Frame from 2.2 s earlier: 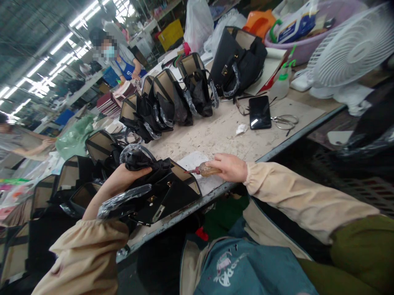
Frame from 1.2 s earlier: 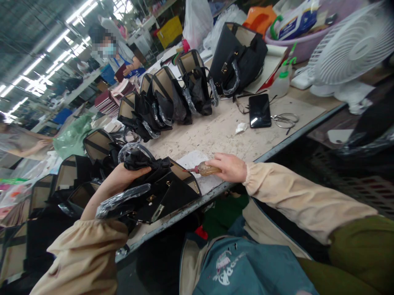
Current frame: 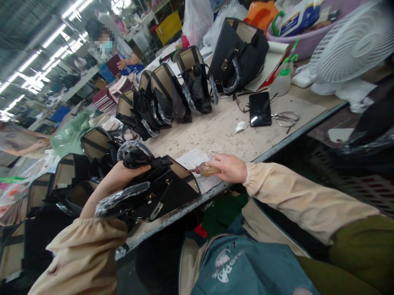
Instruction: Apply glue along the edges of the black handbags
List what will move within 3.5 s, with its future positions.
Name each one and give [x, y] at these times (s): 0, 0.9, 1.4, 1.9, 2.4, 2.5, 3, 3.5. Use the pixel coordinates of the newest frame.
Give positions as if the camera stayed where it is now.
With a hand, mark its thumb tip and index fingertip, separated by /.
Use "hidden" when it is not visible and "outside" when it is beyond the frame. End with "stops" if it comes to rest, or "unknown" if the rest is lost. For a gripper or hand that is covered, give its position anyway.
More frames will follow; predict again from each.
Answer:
amber glue bottle with red nozzle: [208, 170] [209, 172] [209, 175] [208, 177] [208, 177] [207, 175] [209, 182] [208, 179]
right hand: [214, 172]/[206, 166] [215, 175]/[207, 169] [217, 176]/[209, 172] [215, 178]/[210, 174] [215, 178]/[210, 173] [214, 177]/[209, 172] [216, 183]/[212, 177] [214, 181]/[211, 175]

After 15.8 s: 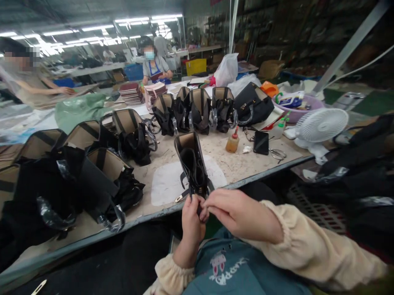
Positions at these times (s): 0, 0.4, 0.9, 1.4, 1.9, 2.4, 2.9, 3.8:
black handbag with wrapped handles: [193, 168] [190, 167] [186, 163] [187, 159] [191, 170] [195, 163] [179, 171] [182, 186]
left hand: [197, 194]/[200, 201] [199, 196]/[204, 205] [203, 193]/[208, 201] [192, 180]/[196, 189] [194, 205]/[195, 208] [203, 170]/[195, 143] [207, 185]/[204, 187] [212, 204]/[211, 198]
right hand: [213, 206]/[202, 206] [209, 195]/[208, 190] [203, 184]/[203, 188] [205, 193]/[205, 198] [218, 190]/[219, 196] [212, 195]/[216, 197] [207, 188]/[207, 185] [196, 193]/[200, 176]

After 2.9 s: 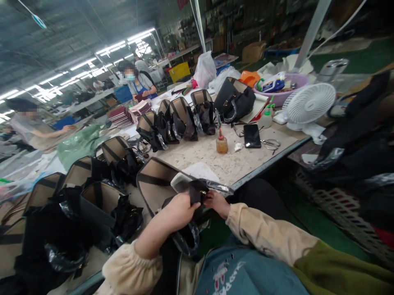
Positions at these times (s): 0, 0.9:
black handbag with wrapped handles: [167, 190] [172, 207]
left hand: [194, 201]/[194, 202] [202, 221]/[202, 212]
right hand: [200, 200]/[202, 196] [188, 209]/[190, 190]

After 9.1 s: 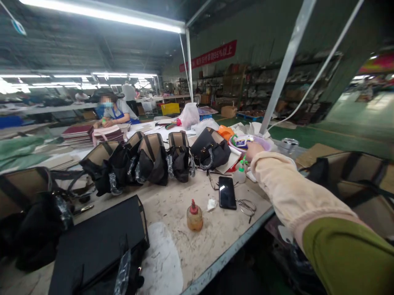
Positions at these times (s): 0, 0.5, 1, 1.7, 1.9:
clear glue bottle with green nozzle: hidden hidden [236, 155] outside outside
right hand: [240, 148]/[242, 145] [235, 147]/[236, 143] [242, 141]/[246, 141] outside outside

